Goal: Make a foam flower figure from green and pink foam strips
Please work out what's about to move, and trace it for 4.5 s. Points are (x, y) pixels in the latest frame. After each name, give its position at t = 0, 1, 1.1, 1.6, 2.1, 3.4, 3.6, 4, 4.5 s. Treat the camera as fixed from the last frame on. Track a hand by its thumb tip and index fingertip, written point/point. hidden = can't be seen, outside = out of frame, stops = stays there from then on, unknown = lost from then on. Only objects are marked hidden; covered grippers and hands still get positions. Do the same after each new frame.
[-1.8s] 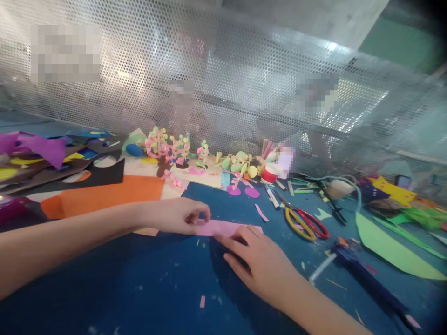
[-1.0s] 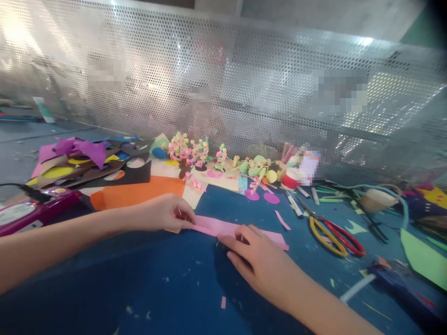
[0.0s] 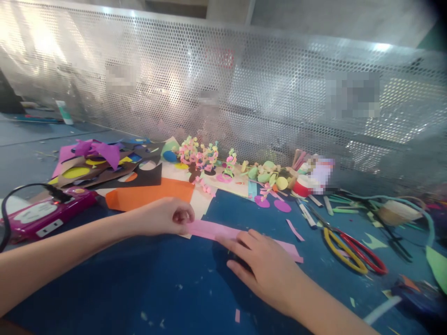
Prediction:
wide pink foam strip: (236, 236) (232, 235) (232, 234) (238, 238) (239, 237) (235, 236) (234, 235) (238, 227) (283, 241)
left hand: (189, 234)/(191, 224) (190, 234)/(205, 233) (195, 253)/(208, 241) (197, 254)/(208, 242) (185, 239)/(188, 239) (190, 232)/(190, 222) (176, 229)/(191, 224) (216, 174)/(220, 186) (288, 203)/(287, 203)
right hand: (230, 260)/(218, 239) (223, 257)/(212, 241) (223, 258)/(212, 240) (251, 265)/(237, 248) (299, 278)/(281, 256) (237, 239)/(248, 240) (241, 241)/(248, 242) (257, 235)/(259, 237) (297, 227)/(295, 240)

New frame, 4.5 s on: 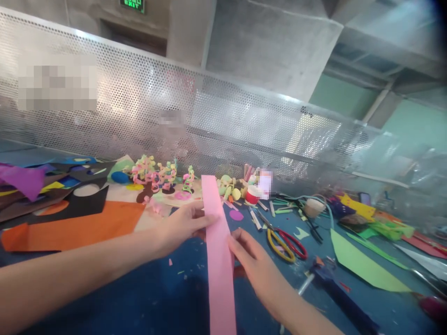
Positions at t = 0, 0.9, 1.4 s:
wide pink foam strip: (219, 253) (216, 260) (218, 244)
left hand: (221, 217)/(224, 217) (218, 221)/(215, 225) (212, 218)/(215, 221)
right hand: (229, 237)/(230, 249) (229, 201)/(227, 210) (221, 221)/(222, 228)

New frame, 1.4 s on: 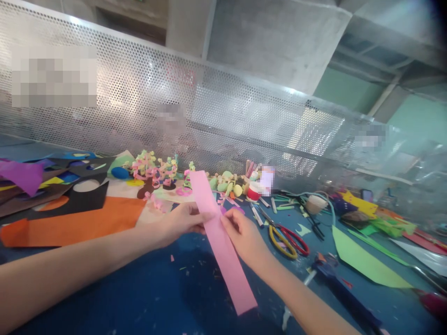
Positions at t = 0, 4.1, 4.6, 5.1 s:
wide pink foam strip: (220, 240) (164, 161) (168, 163) (168, 163)
red and yellow handled scissors: (284, 237) hidden hidden (222, 245)
left hand: (214, 214)/(217, 217) (176, 171)/(178, 171) stops

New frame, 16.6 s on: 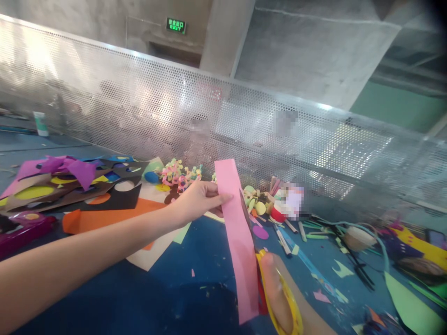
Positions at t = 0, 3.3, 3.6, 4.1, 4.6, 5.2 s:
wide pink foam strip: (239, 237) (243, 256) (243, 260) (246, 264) (244, 263) (244, 269)
thin pink foam strip: hidden (265, 236) (267, 240) (274, 243) (275, 243) (280, 246)
left hand: (234, 198)/(235, 202) (231, 189)/(232, 195) (231, 193)/(228, 202) (234, 198)/(218, 210) (234, 198)/(224, 211) (237, 205)/(232, 215)

